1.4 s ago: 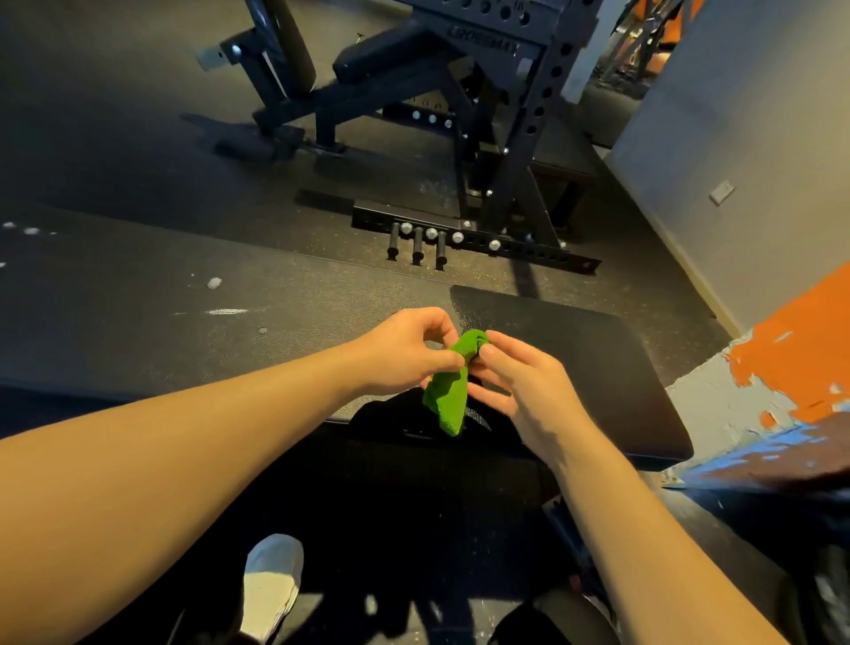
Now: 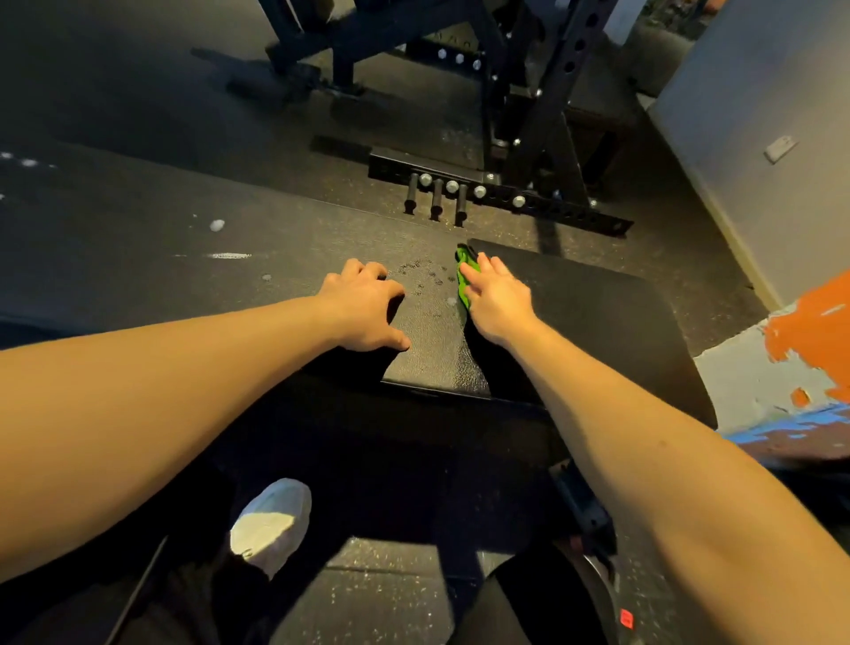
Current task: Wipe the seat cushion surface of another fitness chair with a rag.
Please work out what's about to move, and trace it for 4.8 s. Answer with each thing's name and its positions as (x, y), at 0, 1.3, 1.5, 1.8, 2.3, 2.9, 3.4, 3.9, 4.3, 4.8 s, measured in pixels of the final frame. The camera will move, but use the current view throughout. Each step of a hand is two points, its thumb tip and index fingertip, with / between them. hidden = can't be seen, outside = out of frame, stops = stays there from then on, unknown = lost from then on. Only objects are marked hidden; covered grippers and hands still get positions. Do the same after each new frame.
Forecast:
green rag: (466, 275) (498, 249) (452, 241) (441, 252) (416, 288) (400, 313) (414, 343) (443, 364) (432, 365) (390, 326)
left hand: (412, 342)/(403, 286) (403, 323)/(370, 274) (388, 322)/(360, 275) (389, 325)/(360, 275) (383, 325)/(362, 271) (359, 320)/(358, 273) (367, 336)/(352, 271) (362, 336)/(351, 271) (350, 331)/(343, 268) (335, 325)/(317, 266)
right hand: (470, 284)/(464, 259) (506, 248)/(506, 258) (464, 240)/(461, 248) (446, 244)/(452, 239) (414, 287)/(416, 267) (399, 318)/(398, 299) (414, 352)/(415, 330) (441, 378)/(442, 359) (436, 379)/(435, 357) (394, 330)/(388, 313)

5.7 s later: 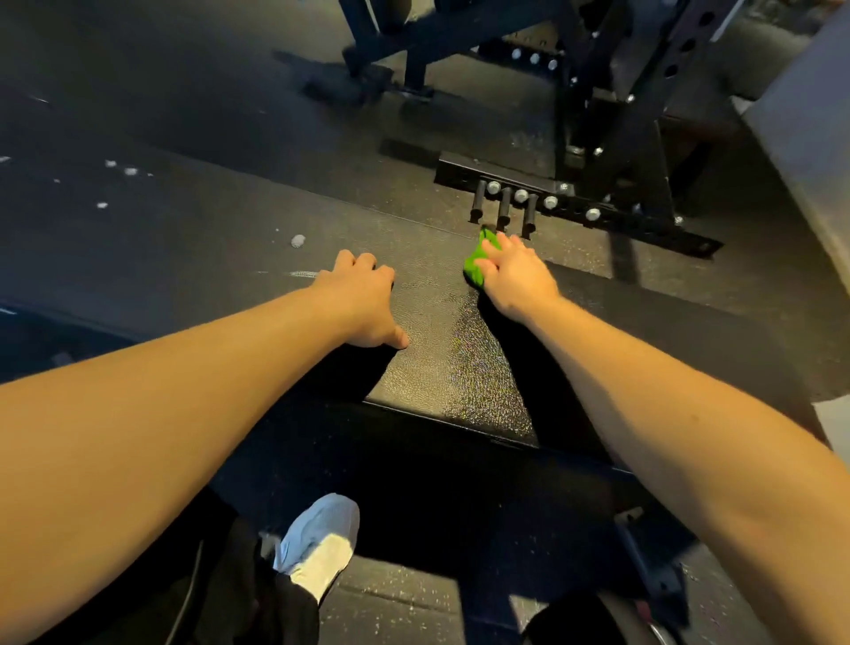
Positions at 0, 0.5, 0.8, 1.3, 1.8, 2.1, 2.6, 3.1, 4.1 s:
green rag: (479, 258) (447, 284) (444, 341) (435, 339) (447, 371) (405, 351) (433, 346) (427, 342) (433, 422)
left hand: (408, 342)/(386, 275) (410, 344)/(385, 282) (410, 342)/(385, 275) (408, 342)/(383, 279) (387, 348)/(367, 282) (376, 347)/(364, 277) (385, 343)/(369, 281) (378, 345)/(363, 278) (423, 361)/(464, 308)
right hand: (482, 263)/(484, 255) (454, 289)/(458, 269) (427, 370)/(438, 322) (428, 363)/(431, 354) (439, 403)/(442, 380) (405, 377)/(406, 361) (422, 363)/(425, 341) (427, 364)/(424, 335) (461, 386)/(456, 383)

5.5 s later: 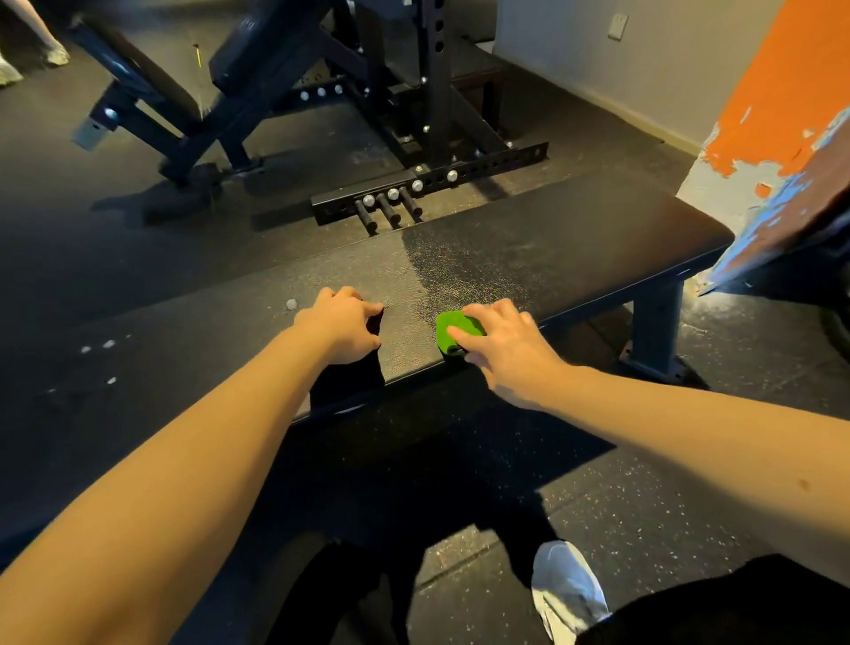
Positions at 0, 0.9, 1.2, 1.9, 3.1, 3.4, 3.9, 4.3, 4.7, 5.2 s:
green rag: (456, 331) (417, 340) (455, 302) (421, 280) (352, 295) (414, 254) (409, 239) (398, 228) (321, 251) (343, 246)
left hand: (384, 336)/(380, 298) (368, 341)/(339, 307) (355, 338)/(334, 308) (356, 337)/(313, 299) (349, 317)/(311, 294) stops
right hand: (470, 355)/(452, 329) (443, 359)/(430, 354) (462, 313)/(460, 303) (431, 293)/(428, 283) (345, 304)/(354, 306) (413, 259)/(424, 267) (412, 239)/(426, 238) (406, 229)/(420, 226) (332, 248)/(338, 254) (353, 253)/(352, 245)

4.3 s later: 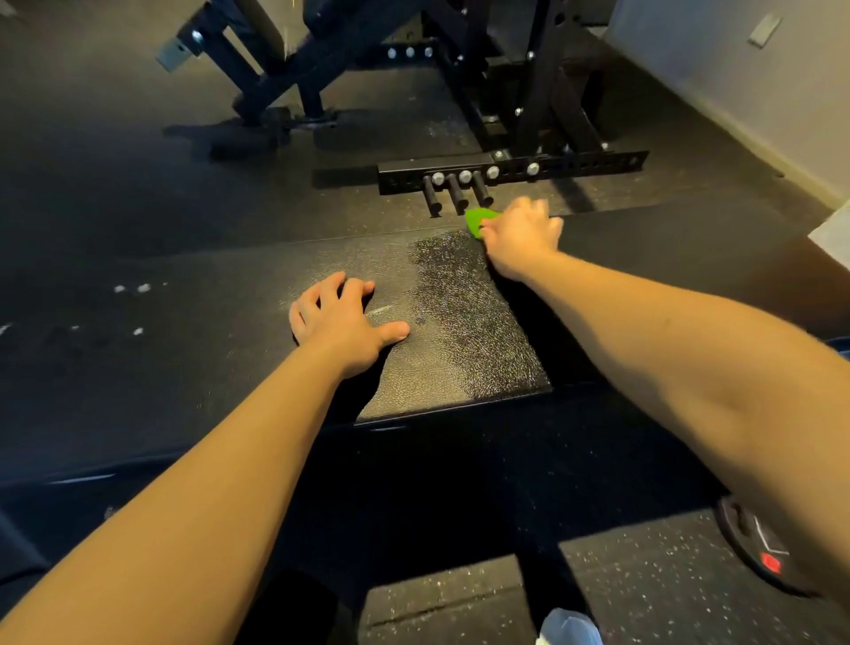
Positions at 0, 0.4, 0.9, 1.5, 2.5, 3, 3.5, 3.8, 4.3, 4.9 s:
green rag: (479, 222) (387, 230) (414, 230) (416, 272) (483, 372) (432, 393) (360, 404) (453, 351) (429, 329) (416, 300)
left hand: (409, 318)/(368, 279) (408, 318)/(367, 278) (407, 318)/(366, 278) (406, 319)/(362, 278) (393, 357)/(356, 325) (366, 353)/(353, 323) (319, 356)/(299, 338) (318, 358)/(303, 340) (316, 364)/(303, 342) (321, 352)/(302, 348)
right hand: (489, 225)/(504, 224) (401, 229)/(405, 237) (423, 241)/(424, 231) (435, 289)/(433, 274) (507, 392)/(493, 384) (460, 414)/(443, 402) (374, 431)/(363, 422) (467, 367)/(459, 358) (444, 341)/(433, 330) (434, 320)/(424, 300)

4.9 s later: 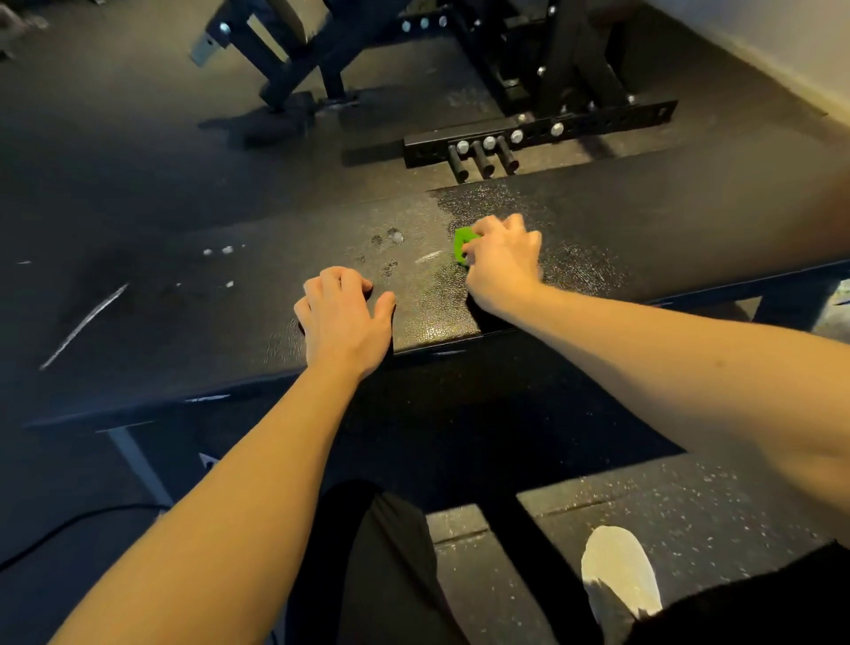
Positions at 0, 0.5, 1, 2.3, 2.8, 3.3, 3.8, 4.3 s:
green rag: (464, 245) (423, 248) (410, 251) (403, 194) (417, 183) (426, 192) (405, 284) (392, 312)
left hand: (387, 290)/(368, 289) (386, 292)/(368, 288) (385, 291)/(367, 288) (383, 295)/(367, 294) (382, 296)/(367, 294) (383, 297)/(368, 294) (361, 301)/(362, 293) (347, 298)/(342, 284)
right hand: (481, 261)/(470, 244) (444, 257)/(438, 249) (427, 257)/(417, 251) (415, 204)/(419, 185) (421, 189)/(432, 174) (438, 201)/(434, 198) (418, 296)/(403, 287) (404, 325)/(390, 319)

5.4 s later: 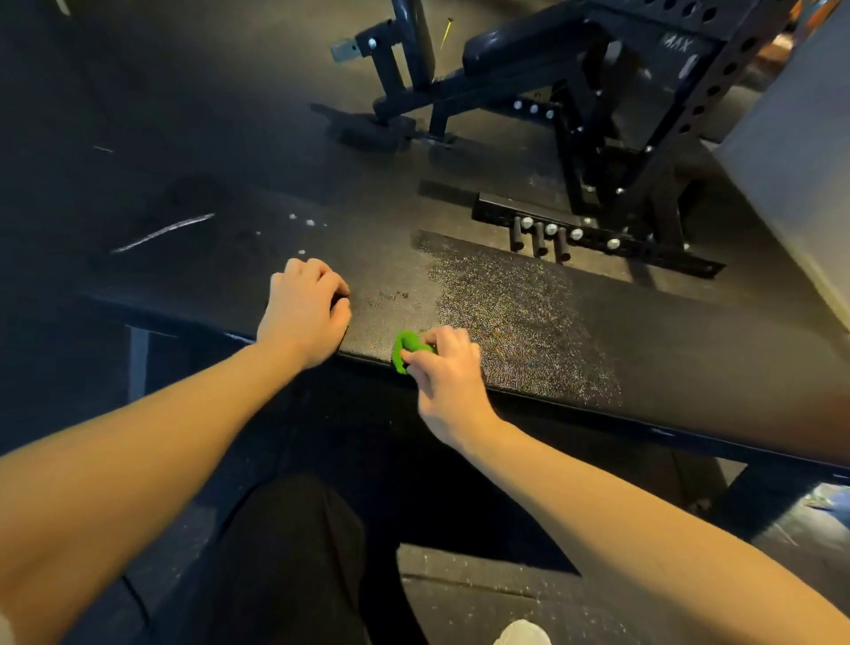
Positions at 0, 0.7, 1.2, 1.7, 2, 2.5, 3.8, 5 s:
green rag: (409, 351) (393, 341) (426, 313) (397, 308) (440, 269) (429, 252) (394, 224) (333, 319)
left hand: (343, 294)/(342, 290) (332, 292)/(341, 290) (333, 290)/(340, 292) (337, 295)/(341, 295) (337, 295)/(340, 293) (336, 297)/(340, 295) (337, 299)/(339, 297) (283, 300)/(286, 305)
right hand: (416, 367)/(413, 365) (402, 357)/(397, 354) (432, 324)/(423, 319) (409, 323)/(396, 319) (457, 285)/(450, 277) (440, 265)/(440, 252) (404, 226)/(415, 218) (340, 333)/(329, 331)

